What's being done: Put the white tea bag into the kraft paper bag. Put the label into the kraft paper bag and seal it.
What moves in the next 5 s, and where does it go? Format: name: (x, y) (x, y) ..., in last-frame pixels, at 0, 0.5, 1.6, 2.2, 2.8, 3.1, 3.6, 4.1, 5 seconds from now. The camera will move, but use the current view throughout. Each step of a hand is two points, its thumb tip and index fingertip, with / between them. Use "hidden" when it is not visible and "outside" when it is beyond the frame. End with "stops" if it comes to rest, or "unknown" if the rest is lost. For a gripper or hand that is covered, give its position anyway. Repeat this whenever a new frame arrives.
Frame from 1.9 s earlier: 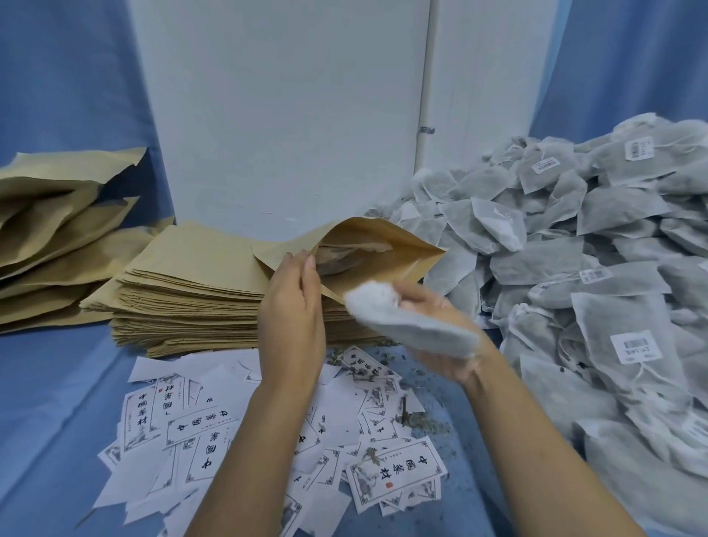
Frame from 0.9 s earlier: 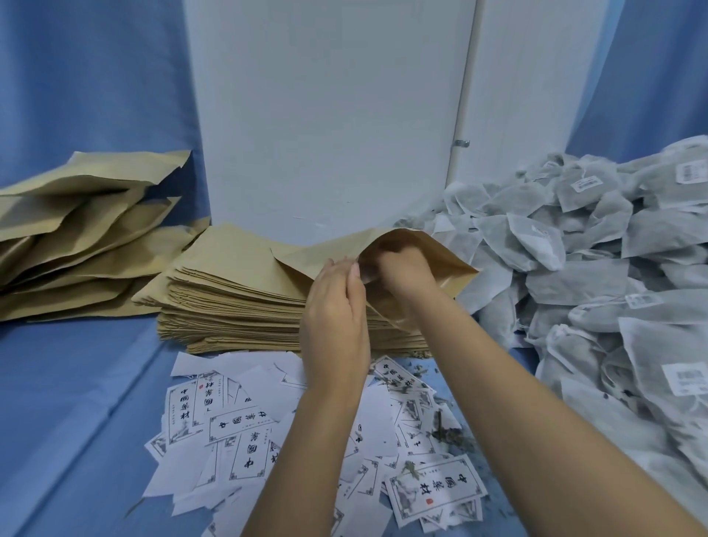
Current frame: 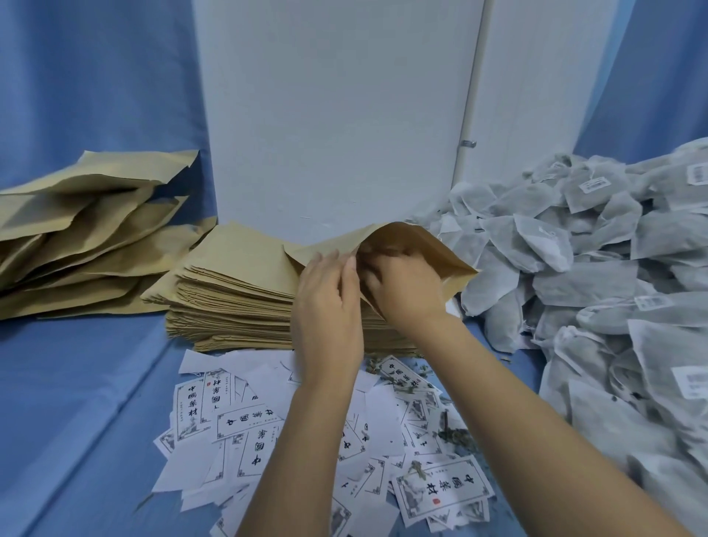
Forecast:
kraft paper bag: (376, 250) (380, 267) (365, 271) (397, 266) (395, 262) (391, 269) (393, 272) stops
left hand: (348, 260)/(355, 258) (331, 268)/(340, 252) (316, 274)/(326, 259) (351, 280)/(361, 272) (353, 264)/(371, 273) (353, 284)/(351, 297) (375, 309)/(370, 316) (381, 305)/(380, 319) (380, 309)/(381, 316)
right hand: (366, 261)/(362, 256) (352, 338)/(357, 357) (398, 263)/(384, 260) (394, 291)/(391, 298) (372, 271)/(377, 328) (362, 275)/(369, 327) (380, 305)/(388, 316) (382, 301)/(376, 317) (394, 304)/(384, 313)

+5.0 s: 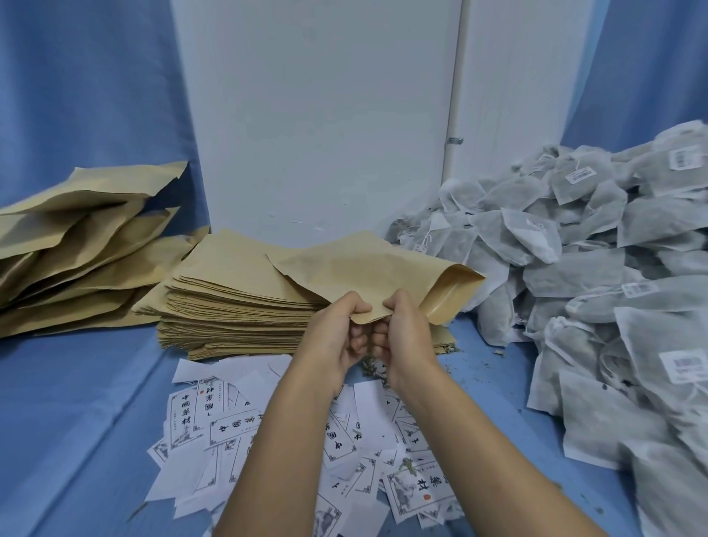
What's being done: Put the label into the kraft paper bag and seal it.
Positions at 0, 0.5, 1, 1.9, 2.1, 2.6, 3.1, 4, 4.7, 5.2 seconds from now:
kraft paper bag: (374, 275) (369, 275) (363, 275) (351, 275) (343, 276) (316, 276) (298, 277) (315, 278) (323, 278) (281, 278)
left hand: (368, 309)/(367, 316) (358, 311)/(347, 316) (352, 301)/(355, 306) (351, 300)/(346, 312) (354, 304)/(353, 314) (340, 299)/(332, 307) (358, 310)/(354, 322) (342, 303)/(344, 320) (252, 292)/(268, 303) (280, 310)/(266, 288)
right hand: (382, 303)/(371, 312) (390, 303)/(396, 314) (372, 301)/(377, 316) (375, 306)/(387, 316) (374, 303)/(376, 320) (376, 306)/(390, 315) (362, 313)/(367, 322) (373, 302)/(379, 321) (390, 309)/(396, 321) (347, 316)/(345, 319)

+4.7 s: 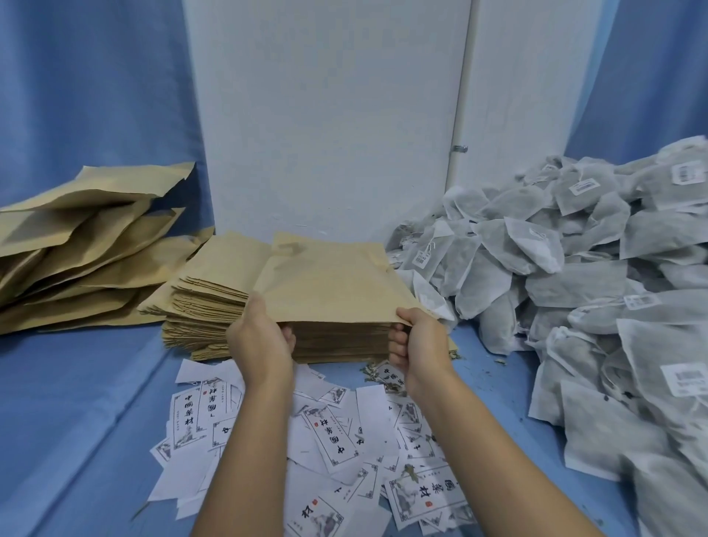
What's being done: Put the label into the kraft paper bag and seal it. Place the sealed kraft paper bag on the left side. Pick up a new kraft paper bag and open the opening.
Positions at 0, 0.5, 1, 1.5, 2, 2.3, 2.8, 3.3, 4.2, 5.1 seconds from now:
kraft paper bag: (330, 282) (288, 282) (59, 120) (12, 159) outside outside hidden hidden hidden hidden
kraft paper bag: (227, 264) (227, 264) (227, 264) (227, 264) (227, 264) (227, 264) (276, 253) (285, 279) (315, 278) (313, 280)
left hand: (258, 294)/(274, 306) (285, 313)/(272, 290) (111, 184)/(119, 175) (55, 174)/(63, 168) (146, 220)/(148, 203) (271, 264)/(280, 249) (279, 307)/(299, 306) (246, 304)/(251, 277) (343, 317)/(356, 300) (335, 315)/(347, 303)
right hand: (394, 314)/(400, 327) (352, 321)/(349, 323) (176, 185)/(175, 179) (124, 174)/(125, 173) (215, 248)/(209, 238) (289, 309)/(300, 302) (341, 298)/(329, 285) (373, 340)/(341, 305) (352, 330)/(358, 313) (343, 322)/(349, 314)

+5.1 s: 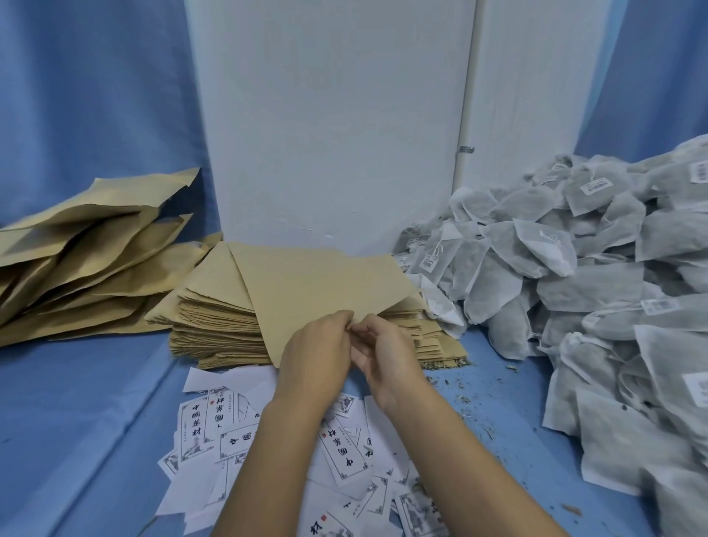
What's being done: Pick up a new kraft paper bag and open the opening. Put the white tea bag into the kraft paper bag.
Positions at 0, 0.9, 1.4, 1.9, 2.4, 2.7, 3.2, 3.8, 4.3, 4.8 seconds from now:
kraft paper bag: (319, 293) (311, 287) (324, 290) (327, 285) (352, 297) (366, 206) (336, 269) (351, 294) (348, 291) (358, 243)
left hand: (342, 323)/(354, 310) (330, 315)/(345, 303) (357, 322)/(364, 312) (346, 307)/(353, 303) (286, 330)/(298, 294) (336, 279)/(363, 299) (306, 335)/(316, 313) (303, 292)/(306, 286) (325, 291)/(322, 268) (326, 245)/(325, 241)
right hand: (350, 330)/(357, 322) (347, 327)/(338, 311) (360, 327)/(371, 327) (360, 330)/(364, 329) (396, 318)/(397, 308) (357, 305)/(335, 253) (400, 318)/(368, 270) (417, 299)/(417, 258) (412, 277)/(408, 265) (457, 278)/(462, 262)

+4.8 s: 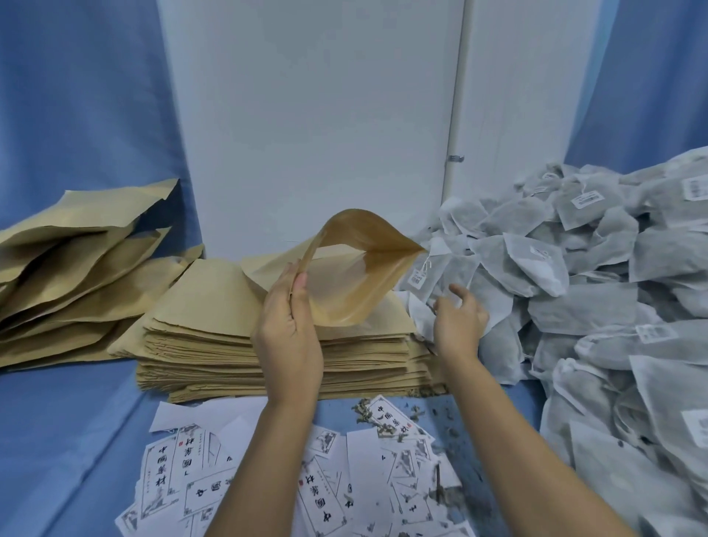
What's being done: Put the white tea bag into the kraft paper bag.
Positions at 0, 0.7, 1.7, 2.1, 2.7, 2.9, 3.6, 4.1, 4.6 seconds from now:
kraft paper bag: (337, 269) (344, 250) (296, 255) (305, 268) (330, 282) (330, 280) (333, 282) (356, 279) (392, 277)
bunch of white tea bags: (431, 275) (427, 265) (357, 273) (359, 295) (346, 300) (348, 296) (361, 288) (372, 281) (372, 281)
left hand: (300, 277)/(303, 267) (300, 258)/(309, 253) (291, 265)/(290, 252) (302, 282)/(301, 270) (330, 300)/(334, 280) (329, 300)/(332, 283) (322, 296)/(325, 286) (334, 286)/(335, 267) (368, 284)/(377, 272)
right hand: (446, 299)/(450, 281) (404, 289)/(404, 274) (389, 272)/(374, 272) (380, 273)/(374, 276) (354, 284)/(355, 289) (363, 283)/(364, 292) (343, 290)/(341, 285) (434, 271)/(419, 271) (486, 296)/(483, 290)

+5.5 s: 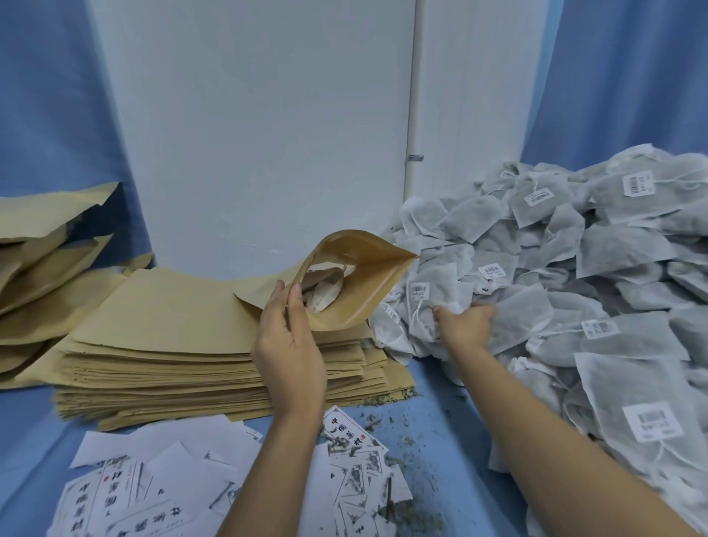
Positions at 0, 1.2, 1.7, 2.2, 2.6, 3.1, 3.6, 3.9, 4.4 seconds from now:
kraft paper bag: (330, 281) (266, 266) (254, 303) (259, 318) (276, 319) (269, 320) (273, 325) (272, 325) (300, 326)
bunch of white tea bags: (448, 297) (356, 372) (315, 306) (302, 309) (292, 312) (277, 316) stops
white printed paper label: (312, 489) (312, 489) (312, 489) (312, 489) (312, 489) (312, 489) (312, 497) (258, 459) hidden
left hand: (291, 291)/(293, 275) (225, 277)/(229, 265) (265, 321)/(271, 299) (262, 341)/(271, 314) (271, 342)/(281, 319) (233, 328)/(240, 313) (223, 323)/(227, 310) (222, 324)/(225, 310) (260, 340)/(268, 332)
right hand: (440, 305)/(471, 307) (351, 344)/(329, 335) (329, 288)/(316, 285) (297, 310)/(286, 313) (300, 305)/(302, 296) (275, 369)/(268, 393) (308, 486)/(315, 446) (296, 398)/(286, 407) (320, 340)/(306, 339)

